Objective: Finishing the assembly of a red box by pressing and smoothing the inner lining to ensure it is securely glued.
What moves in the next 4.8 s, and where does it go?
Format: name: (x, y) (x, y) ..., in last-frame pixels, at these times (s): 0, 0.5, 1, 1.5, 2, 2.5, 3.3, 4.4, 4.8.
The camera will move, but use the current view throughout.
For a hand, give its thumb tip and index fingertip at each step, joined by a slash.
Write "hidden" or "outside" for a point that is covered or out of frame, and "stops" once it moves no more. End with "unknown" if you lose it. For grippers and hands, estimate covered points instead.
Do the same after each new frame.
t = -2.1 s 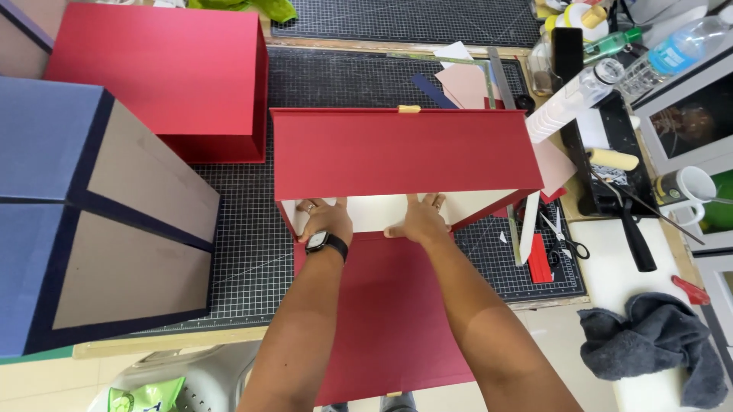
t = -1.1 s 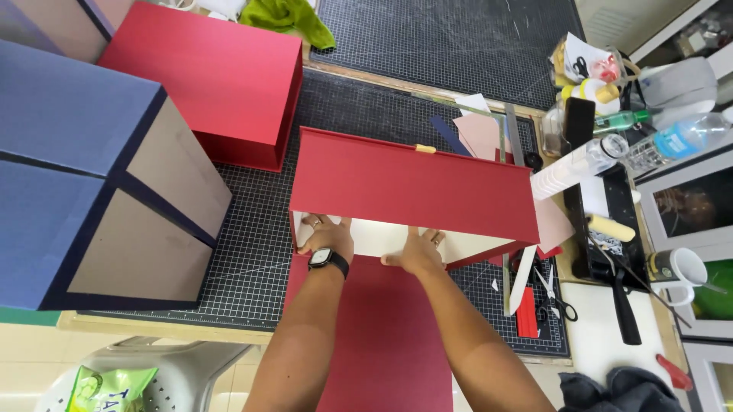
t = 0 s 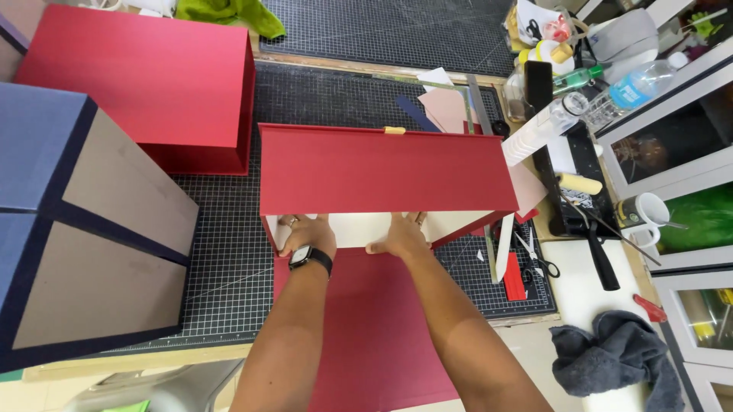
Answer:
left hand: (317, 230)/(322, 219) (320, 231)/(320, 224) (320, 227)/(320, 224) (326, 214)/(302, 219) (324, 217)/(307, 216) (323, 225)/(321, 213) (312, 227)/(307, 213) (308, 231)/(301, 229) (311, 241)/(319, 240)

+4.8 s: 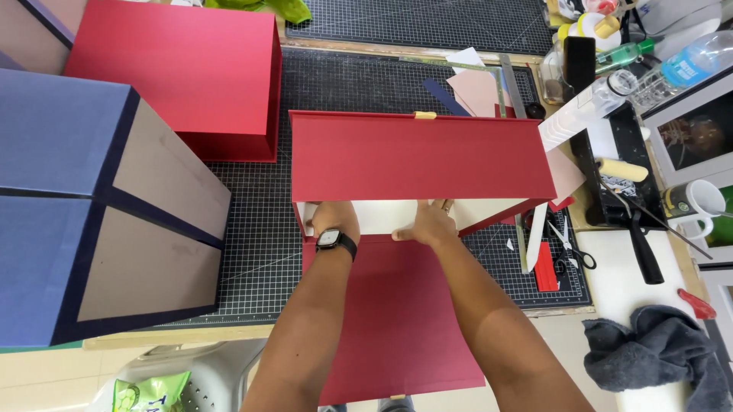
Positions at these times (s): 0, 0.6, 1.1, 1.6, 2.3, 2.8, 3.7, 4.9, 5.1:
left hand: (338, 224)/(346, 224) (342, 220)/(345, 219) (361, 237)/(346, 221) (363, 236)/(348, 219) (372, 243)/(350, 224) (356, 229)/(346, 221) (341, 219)/(343, 222) (334, 217)/(334, 216) (335, 216)/(335, 215)
right hand: (391, 239)/(422, 191) (390, 240)/(423, 189) (389, 236)/(423, 189) (377, 238)/(424, 189) (375, 241)/(423, 194) (379, 239)/(423, 193) (399, 238)/(419, 196) (413, 233)/(421, 193) (414, 234)/(420, 192)

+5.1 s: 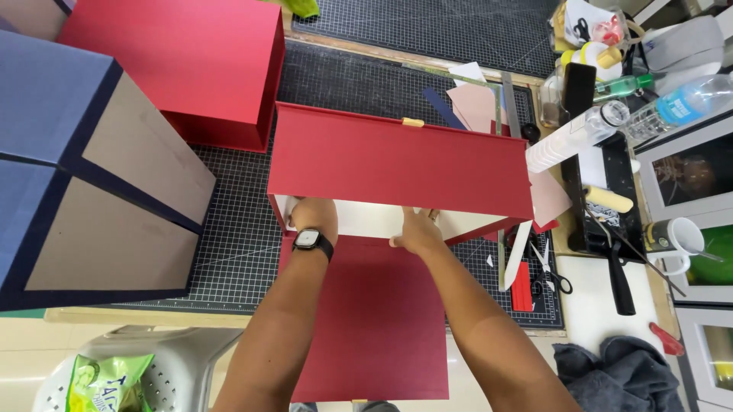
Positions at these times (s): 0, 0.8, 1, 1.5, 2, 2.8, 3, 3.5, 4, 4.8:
left hand: (317, 216)/(317, 214) (317, 212)/(319, 208) (315, 215)/(316, 210) (318, 213)/(319, 206) (320, 211)/(321, 202) (318, 216)/(321, 204) (314, 231)/(319, 234) (312, 261)/(315, 236) (310, 257)/(317, 235) (315, 250)/(318, 233)
right hand: (392, 242)/(404, 201) (397, 246)/(401, 208) (393, 245)/(400, 208) (393, 245)/(398, 207) (396, 245)/(401, 205) (398, 245)/(403, 206) (397, 246)/(402, 205) (398, 244)/(401, 203) (405, 249)/(406, 238) (425, 270)/(415, 246)

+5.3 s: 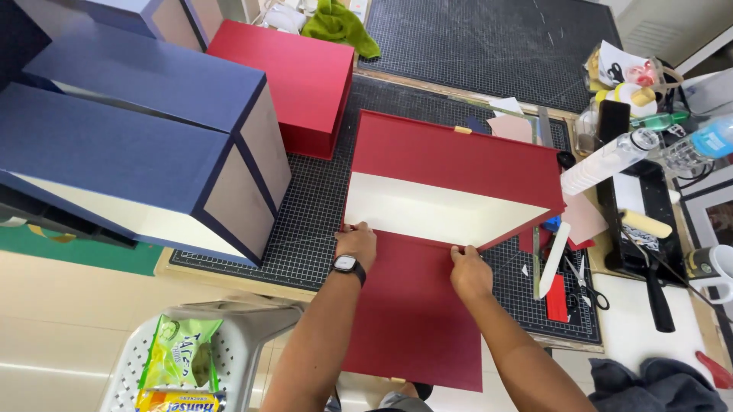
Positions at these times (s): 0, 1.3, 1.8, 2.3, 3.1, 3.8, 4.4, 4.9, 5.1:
left hand: (365, 240)/(364, 234) (373, 233)/(363, 226) (375, 235)/(360, 226) (369, 241)/(373, 235) (375, 237)/(370, 240) (380, 232)/(366, 231) (371, 239)/(371, 234) (381, 229)/(365, 229) (381, 229)/(368, 229)

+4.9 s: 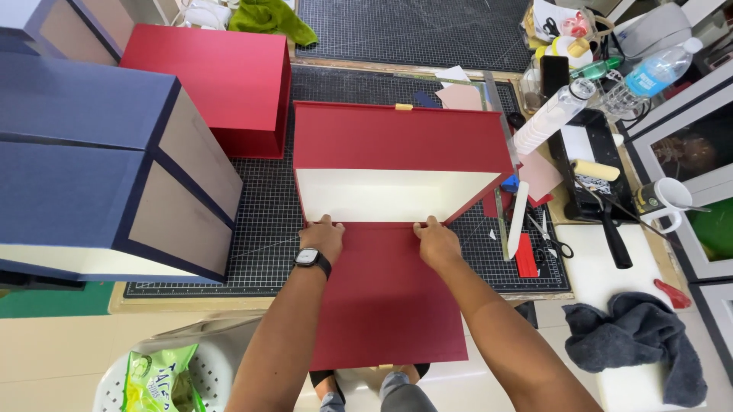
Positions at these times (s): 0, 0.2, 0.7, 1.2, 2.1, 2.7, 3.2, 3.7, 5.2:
left hand: (346, 220)/(331, 223) (347, 220)/(334, 223) (345, 220)/(335, 223) (342, 222)/(333, 225) (337, 223)/(329, 224) (334, 225)/(334, 227) (336, 225)/(333, 226) (336, 233)/(333, 237) (347, 222)/(333, 225)

